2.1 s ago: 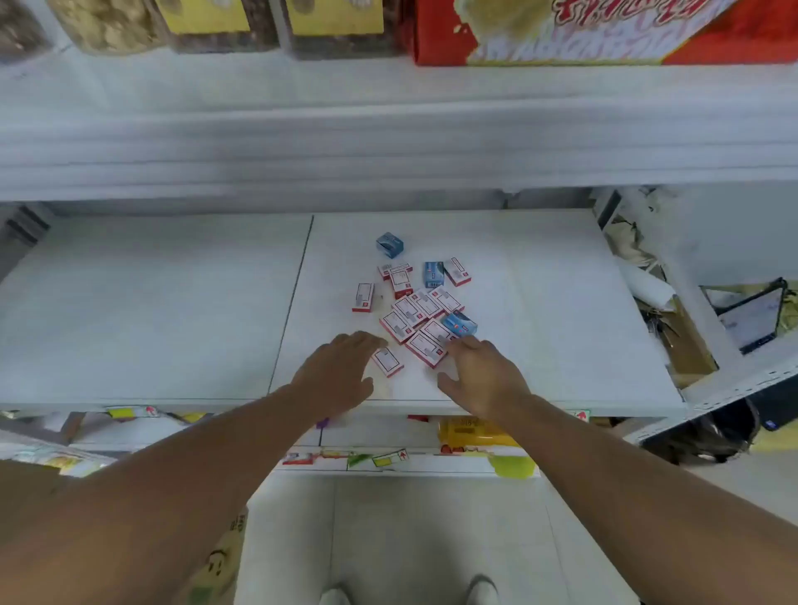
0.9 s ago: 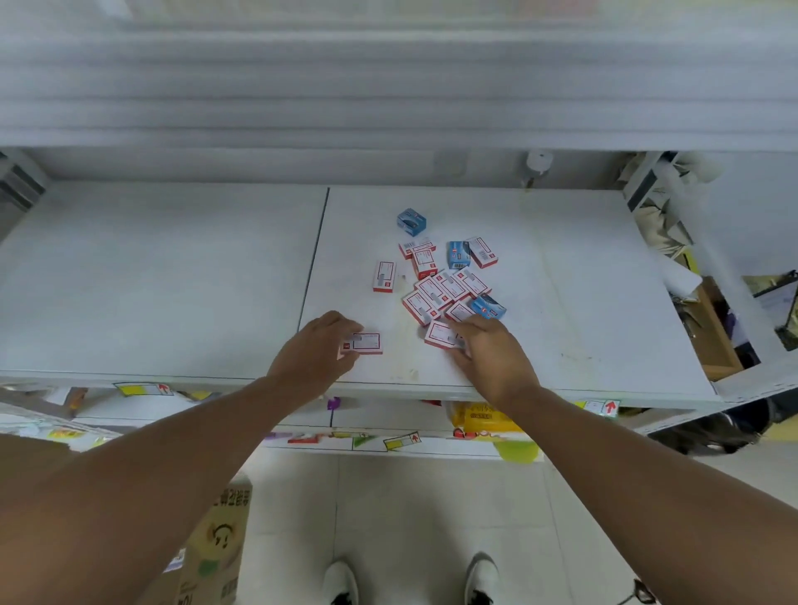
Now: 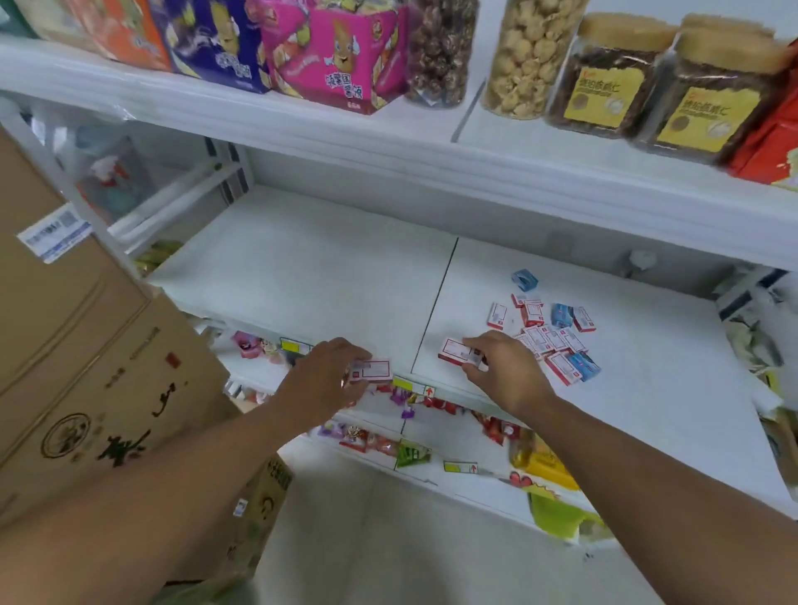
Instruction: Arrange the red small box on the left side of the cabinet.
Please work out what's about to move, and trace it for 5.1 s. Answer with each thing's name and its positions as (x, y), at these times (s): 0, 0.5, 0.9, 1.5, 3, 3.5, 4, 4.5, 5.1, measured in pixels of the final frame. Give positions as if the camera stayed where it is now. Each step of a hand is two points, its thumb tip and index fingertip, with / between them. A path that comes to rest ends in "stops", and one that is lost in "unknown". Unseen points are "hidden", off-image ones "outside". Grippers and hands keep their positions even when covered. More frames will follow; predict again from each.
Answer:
small red and white box: (370, 371) (357, 333) (373, 324) (395, 321) (396, 314) (412, 292) stops
small red and white box: (459, 353) (444, 332) (444, 330) (447, 316) (402, 301) (415, 281) stops
left hand: (365, 383)/(370, 358) (349, 343)/(354, 320) (370, 329)/(374, 308) (388, 320)/(396, 305) (382, 288)/(395, 291) (398, 265)/(409, 277) (406, 283)/(404, 260) (436, 315)/(432, 289) (525, 377)/(522, 341)
right hand: (467, 363)/(464, 340) (451, 338)/(451, 317) (452, 332)/(448, 317) (447, 317)/(449, 307) (414, 297)/(401, 293) (426, 269)/(407, 275) (441, 285)/(453, 276) (482, 334)/(493, 322) (592, 412)/(606, 386)

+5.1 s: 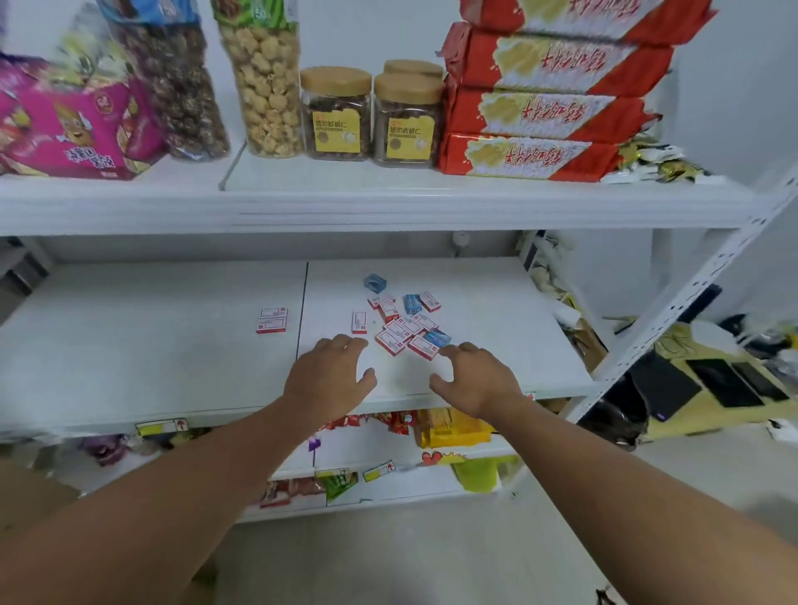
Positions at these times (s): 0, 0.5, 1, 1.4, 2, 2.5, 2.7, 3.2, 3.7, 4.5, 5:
small red and white box: (390, 341) (390, 341) (390, 341) (390, 341) (396, 345) (395, 351) (393, 351) (381, 345) (323, 387) (239, 435) (225, 393)
small red and white box: (423, 347) (423, 347) (423, 347) (423, 347) (421, 346) (417, 348) (418, 347) (428, 326) (383, 355) (308, 386) (303, 371)
left hand: (373, 366)/(366, 337) (425, 389)/(408, 361) (397, 370)/(387, 347) (377, 354)/(372, 335) (385, 351)/(394, 327) (388, 353)/(393, 335) (389, 355)/(387, 337) (379, 354)/(373, 335) (325, 401)/(313, 379) (236, 449)/(230, 420) (221, 407)/(220, 382)
right hand: (430, 374)/(440, 349) (490, 385)/(486, 357) (443, 372)/(443, 351) (421, 352)/(423, 342) (421, 349)/(424, 338) (421, 352)/(421, 339) (424, 350)/(421, 337) (436, 328)/(428, 313) (393, 363)/(379, 346) (312, 396)/(303, 374) (306, 377)/(301, 371)

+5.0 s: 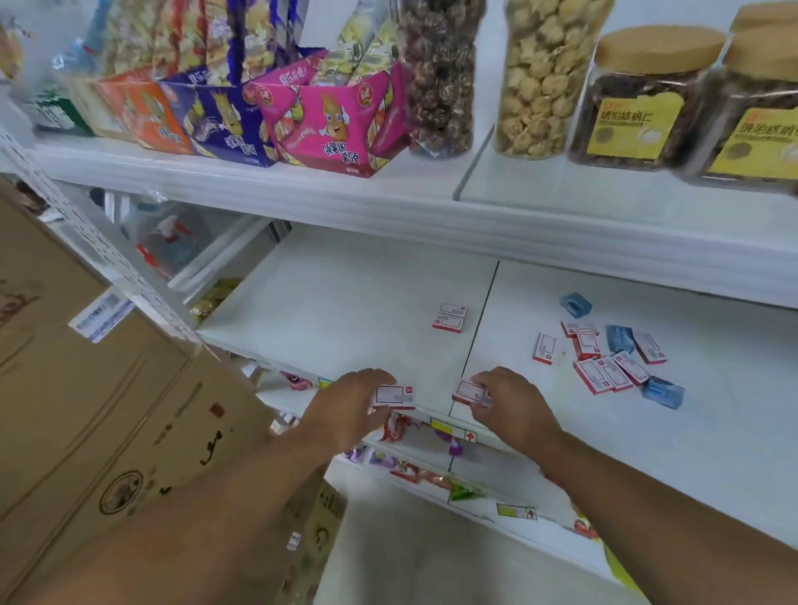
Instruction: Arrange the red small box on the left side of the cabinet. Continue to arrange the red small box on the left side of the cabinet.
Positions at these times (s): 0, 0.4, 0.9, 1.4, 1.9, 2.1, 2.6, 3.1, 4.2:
small red and white box: (394, 395) (386, 383) (383, 383) (414, 364) (426, 354) (426, 354) (430, 344) (438, 337) (440, 338)
small red and white box: (471, 393) (466, 385) (432, 352) (436, 339) (432, 333) (432, 333) (434, 330) (440, 324) (445, 326)
left hand: (387, 406)/(391, 379) (385, 392)/(395, 369) (380, 391)/(390, 369) (414, 373)/(419, 353) (406, 355)/(400, 332) (402, 336)/(405, 332) (414, 323)/(429, 324) (419, 307)/(436, 312) (465, 385)/(461, 354)
right hand: (473, 403)/(469, 393) (465, 395)/(469, 375) (433, 357)/(435, 353) (447, 341)/(450, 332) (460, 353)/(455, 346) (459, 342)/(448, 338) (449, 332)/(441, 327) (452, 321)/(443, 316) (519, 392)/(525, 366)

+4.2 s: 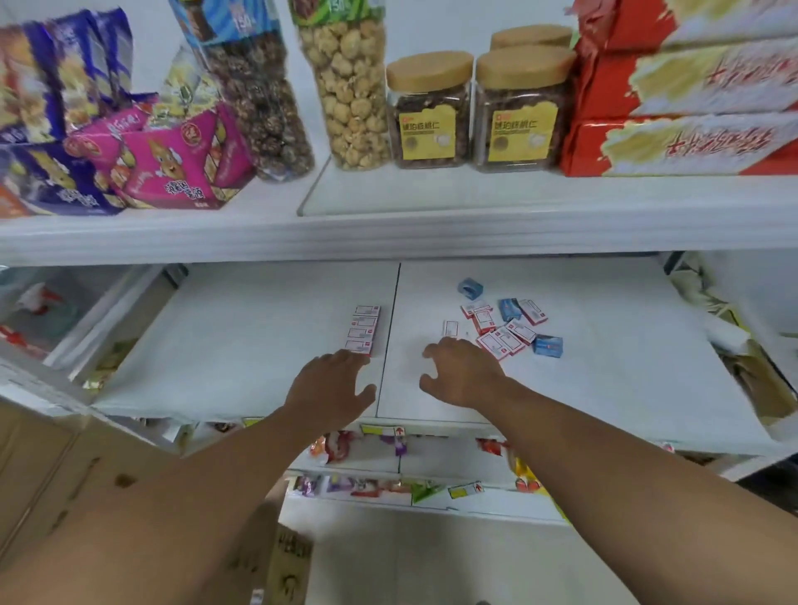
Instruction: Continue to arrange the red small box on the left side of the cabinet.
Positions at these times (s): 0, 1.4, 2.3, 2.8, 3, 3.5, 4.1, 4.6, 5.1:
small red and white box: (450, 329) (450, 329) (450, 329) (450, 329) (450, 329) (450, 329) (451, 345) (467, 351) (493, 350)
small red and white box: (494, 346) (494, 346) (494, 346) (494, 346) (489, 344) (489, 363) (505, 374) (525, 348) (544, 343)
left hand: (374, 382)/(368, 355) (545, 454)/(519, 416) (477, 395)/(460, 368) (440, 361)/(425, 340) (444, 365)/(433, 342) (455, 340)/(436, 327) (449, 354)/(440, 341) (470, 362)/(460, 343) (501, 360)/(492, 342)
right hand: (423, 375)/(427, 351) (620, 464)/(608, 422) (556, 409)/(552, 383) (496, 360)/(503, 347) (490, 352)/(496, 330) (493, 373)/(495, 358) (510, 375)/(514, 359) (544, 354)/(535, 334) (567, 351)/(554, 327)

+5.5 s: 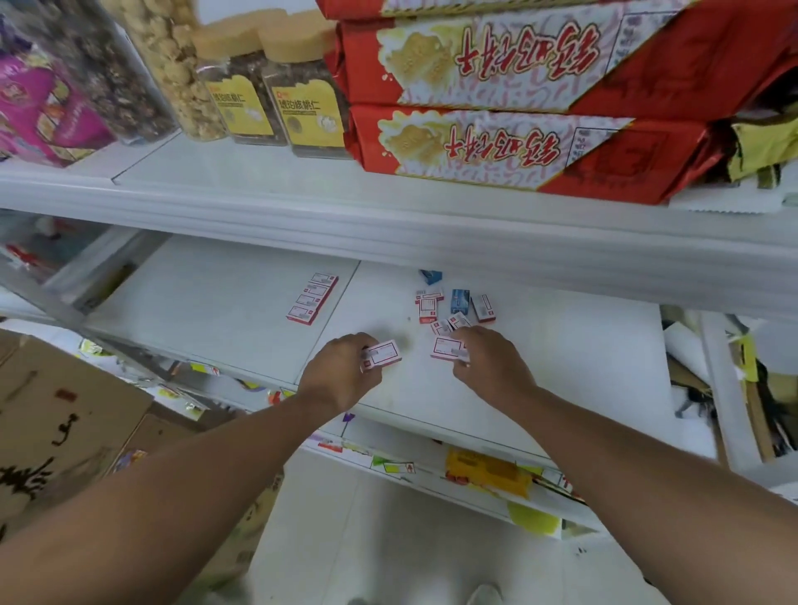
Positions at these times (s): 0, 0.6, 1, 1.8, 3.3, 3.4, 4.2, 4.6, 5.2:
small red and white box: (380, 355) (326, 389) (258, 432) (233, 427) (209, 391) (213, 388) (239, 357) (244, 362) (257, 364)
small red and white box: (450, 349) (407, 371) (345, 407) (329, 395) (279, 385) (278, 375) (299, 339) (289, 331) (296, 325)
left hand: (380, 367)/(378, 345) (319, 406)/(322, 378) (249, 450)/(253, 420) (224, 452)/(228, 418) (193, 409)/(206, 385) (198, 404)/(210, 381) (229, 367)/(238, 345) (233, 371)/(243, 349) (248, 368)/(257, 348)
right hand: (457, 361)/(453, 330) (408, 384)/(404, 354) (338, 431)/(340, 398) (320, 418)/(323, 380) (265, 405)/(273, 377) (266, 391)/(274, 366) (294, 347)/(300, 328) (283, 337)/(289, 319) (294, 332)/(298, 319)

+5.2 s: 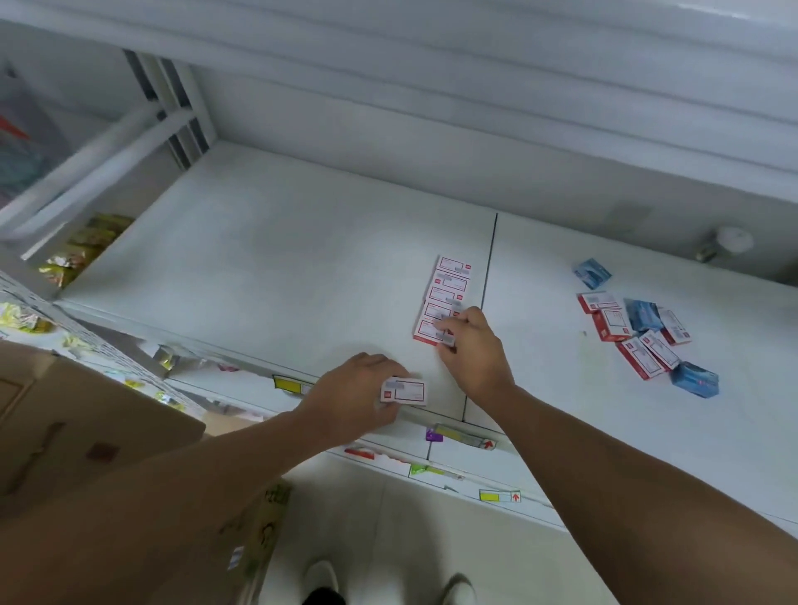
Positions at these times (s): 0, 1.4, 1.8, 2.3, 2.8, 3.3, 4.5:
small red and white box: (404, 390) (431, 352) (433, 345) (441, 321) stops
small red and white box: (434, 332) (437, 331) (439, 326) (445, 303) stops
left hand: (403, 400)/(408, 368) (426, 314)/(421, 313) (426, 305)/(430, 301) (440, 284)/(438, 279) (430, 338)/(426, 301) (457, 345)/(454, 288) (558, 452)/(538, 385)
right hand: (443, 344)/(440, 323) (453, 353)/(452, 327) (453, 342)/(451, 320) (462, 311)/(459, 295) (480, 335)/(481, 315) (523, 344)/(530, 312) (633, 460)/(626, 416)

